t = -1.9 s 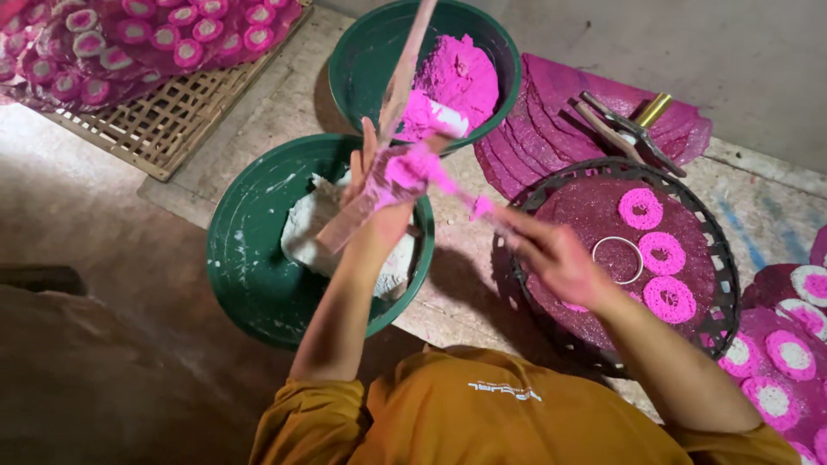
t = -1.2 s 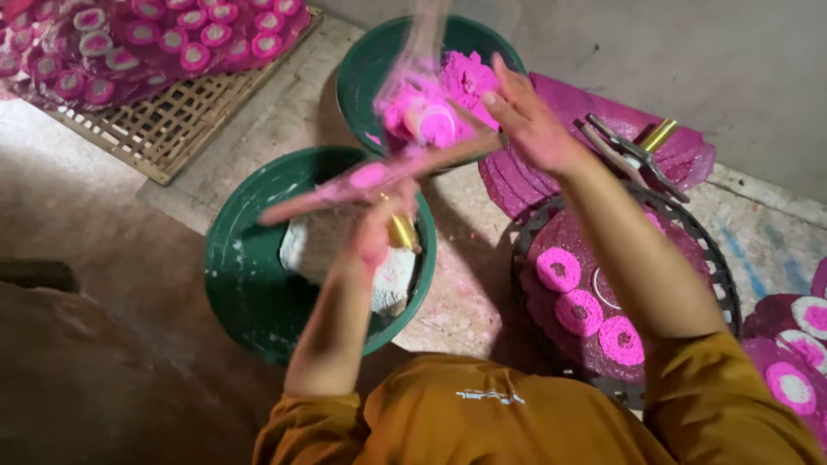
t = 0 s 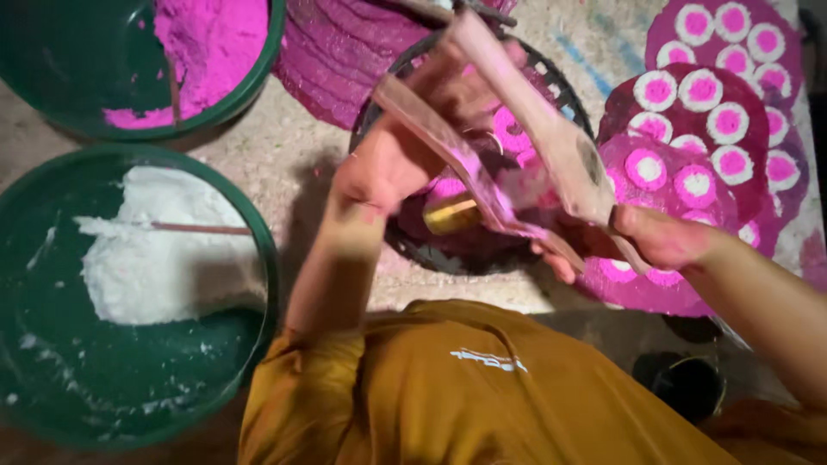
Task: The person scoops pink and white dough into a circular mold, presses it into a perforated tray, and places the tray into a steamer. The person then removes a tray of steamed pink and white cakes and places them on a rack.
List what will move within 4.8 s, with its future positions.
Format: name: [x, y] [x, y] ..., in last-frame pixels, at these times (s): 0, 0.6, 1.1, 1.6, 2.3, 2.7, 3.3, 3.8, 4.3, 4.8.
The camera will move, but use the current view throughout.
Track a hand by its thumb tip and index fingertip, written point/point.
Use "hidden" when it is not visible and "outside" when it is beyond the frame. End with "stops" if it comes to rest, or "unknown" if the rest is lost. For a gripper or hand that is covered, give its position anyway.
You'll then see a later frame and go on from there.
wooden dough press, pink-stained: [523, 174] [630, 140] [545, 176] [515, 146] [504, 133] [498, 157] [678, 177] [687, 190] [672, 180] [489, 121]
thin white ring mold: [453, 192] [474, 173] [473, 177] [473, 177] [473, 177] [473, 177] [485, 173] [490, 168] [450, 125] [428, 131]
left hand: [376, 213]/[457, 57] [465, 150]/[466, 134] [403, 96]/[478, 69] [396, 61]/[414, 71] [403, 48]/[414, 52] [404, 78]/[414, 80] [481, 207]/[490, 132] [486, 200]/[491, 123] [453, 156]/[436, 81] [351, 29]/[405, 41]
right hand: [627, 212]/[541, 249] [699, 184]/[600, 194] [616, 197]/[552, 223] [567, 169]/[562, 220] [538, 166]/[549, 192] [542, 185]/[557, 225] [727, 234]/[640, 211] [726, 250]/[644, 233] [708, 238]/[632, 213] [535, 125]/[529, 183]

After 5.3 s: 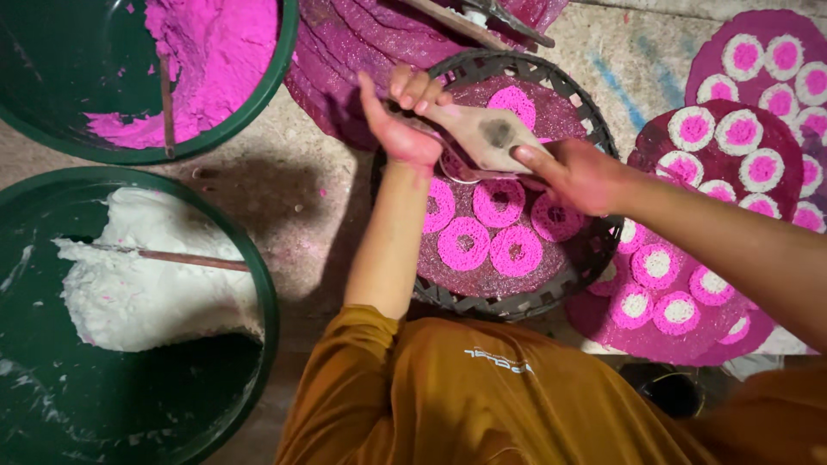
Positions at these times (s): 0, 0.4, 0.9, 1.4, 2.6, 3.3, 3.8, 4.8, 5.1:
wooden dough press, pink-stained: [488, 137] [487, 119] [499, 117] [509, 90] [617, 50] [591, 56] stops
wood and dark metal dough press with white plunger: [472, 18] [472, 18] [472, 18] [472, 18] [472, 18] outside [479, 111] [444, 195] [484, 222]
thin white ring mold: [467, 158] [467, 158] [467, 158] [467, 154] [361, 270] [360, 276] [360, 287] stops
left hand: [358, 73]/[396, 96] [362, 45]/[395, 75] [387, 59]/[415, 81] [437, 83]/[471, 103] [384, 297]/[336, 228] [381, 288]/[342, 251] [360, 135]/[381, 95] [359, 109]/[373, 130] [393, 137]/[406, 161]
right hand: [521, 152]/[545, 188] [512, 139]/[539, 147] [534, 135]/[556, 154] [555, 121]/[557, 135] [615, 88]/[641, 90] [514, 19]/[514, 4] [532, 159]/[525, 166] [487, 194]/[484, 201] [529, 216]/[540, 239]

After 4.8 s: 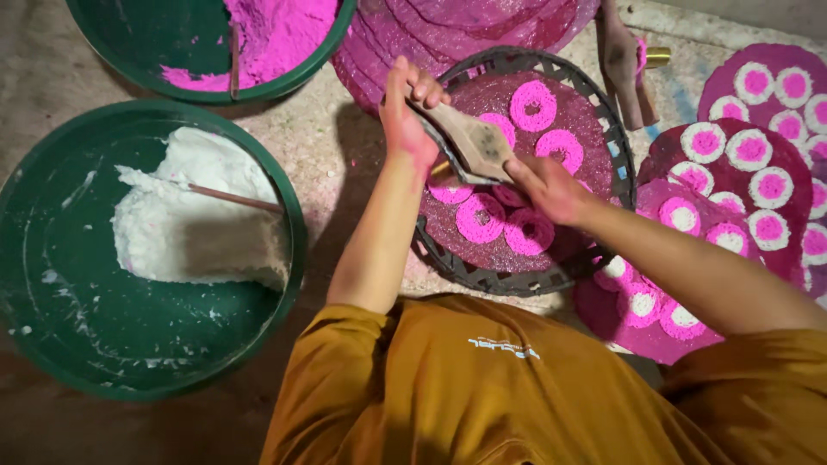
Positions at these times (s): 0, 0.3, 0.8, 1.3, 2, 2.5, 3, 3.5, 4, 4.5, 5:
wood and dark metal dough press with white plunger: [472, 145] [508, 175] [512, 182] [360, 414] outside [29, 389] outside outside [91, 387] [166, 371] [140, 374]
wooden spatula, white-coated: [226, 196] [226, 196] [226, 196] [226, 196] [226, 196] [203, 192] [171, 277] [266, 264] [243, 248] [269, 300] [244, 312]
left hand: [398, 59]/[409, 83] [427, 91]/[436, 117] [438, 100]/[445, 123] [474, 364]/[484, 304] [145, 460]/[184, 426] [104, 367]/[77, 355] [57, 381]/outside [51, 370]/outside [147, 347]/[80, 331] [234, 332]/[208, 302] [203, 332]/[140, 305]
right hand: [511, 158]/[507, 172] [551, 185]/[558, 214] [543, 192]/[546, 193] [484, 362]/[504, 269] [384, 457]/[383, 401] [209, 226]/[190, 192] [197, 299]/[210, 293] [290, 287]/[298, 282] [261, 272]/[243, 268] [263, 348]/[247, 339] [212, 377]/[191, 370]

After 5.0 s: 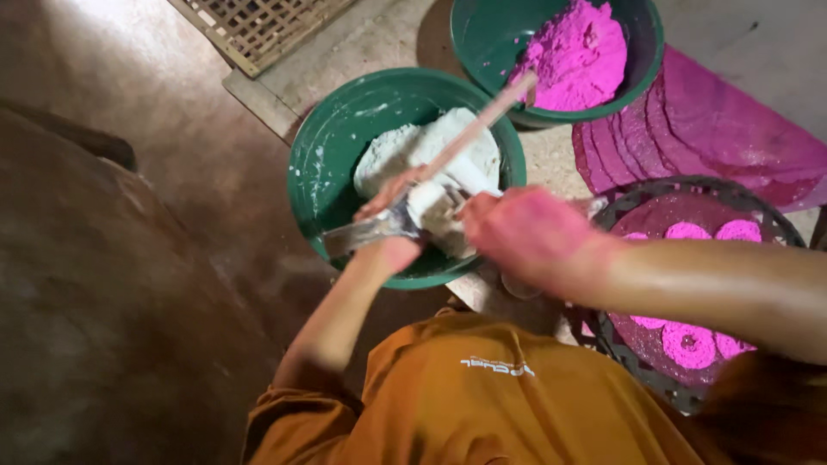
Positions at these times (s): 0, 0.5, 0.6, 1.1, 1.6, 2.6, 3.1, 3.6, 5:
wood and dark metal dough press with white plunger: [413, 200] [412, 183] [416, 200] [375, 146] [380, 138] [642, 329] [765, 340] outside [782, 271]
black perforated tray with mesh liner: [695, 291] [695, 291] [695, 291] [695, 291] [695, 291] [695, 291] [759, 307] [709, 302] [733, 297]
wooden spatula, white-coated: [498, 213] [486, 195] [485, 202] [435, 196] [446, 192] [497, 169] stops
left hand: [437, 212]/[424, 165] [432, 211]/[419, 148] [440, 216]/[430, 163] [401, 146]/[355, 117] [396, 144]/[370, 105] [607, 342]/[621, 331] [693, 323]/[713, 300] [599, 282]/[607, 241] [747, 163]/[772, 180]
right hand: [489, 226]/[478, 213] [472, 211]/[468, 200] [464, 222]/[462, 214] [461, 216]/[443, 179] [470, 212]/[461, 188] [689, 387]/[725, 387] [780, 461]/[734, 373] outside [808, 336]/[759, 357]

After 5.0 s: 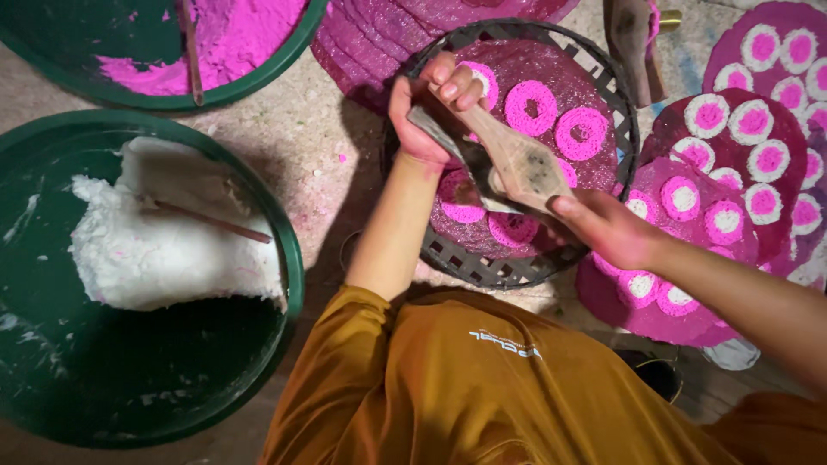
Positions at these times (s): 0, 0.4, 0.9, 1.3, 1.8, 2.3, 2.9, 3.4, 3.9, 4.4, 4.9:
wood and dark metal dough press with white plunger: [510, 161] [585, 156] [571, 145] [645, 112] [630, 91] [670, 153] [672, 151] [718, 119] [700, 116] [614, 232] [599, 233]
left hand: [402, 78]/[438, 81] [477, 49]/[512, 39] [471, 43]/[497, 51] outside outside [572, 45]/[594, 54] [590, 40]/[609, 63] outside/[639, 29] outside/[629, 17] [509, 117]/[514, 133] [500, 108]/[511, 129]
right hand: [564, 204]/[549, 225] [646, 193]/[592, 213] [608, 188]/[583, 211] [702, 163]/[636, 177] [647, 142]/[625, 178] [698, 202]/[643, 226] [673, 203]/[646, 226] [716, 173]/[689, 192] [688, 162]/[669, 174] [628, 235]/[612, 261] [611, 224]/[604, 247]

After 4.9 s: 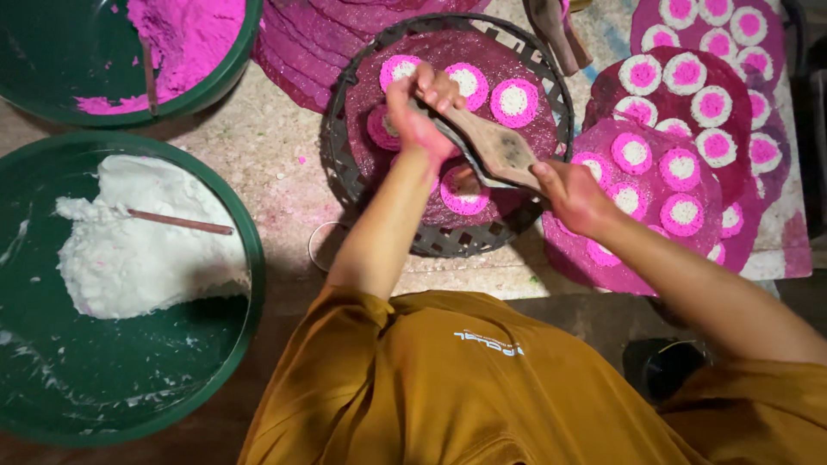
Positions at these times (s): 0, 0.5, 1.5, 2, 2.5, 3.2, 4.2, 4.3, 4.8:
wood and dark metal dough press with white plunger: [495, 152] outside outside outside hidden hidden hidden hidden hidden
left hand: [409, 71]/[423, 88] [244, 188]/[256, 175] [396, 167]/[393, 138] [512, 255]/[519, 237] [699, 359]/[717, 349] [803, 283]/[811, 272] outside outside outside
right hand: [539, 164]/[543, 192] [445, 0]/outside [630, 227]/[649, 215] [627, 355]/[642, 344] [751, 380]/[756, 367] outside outside outside outside

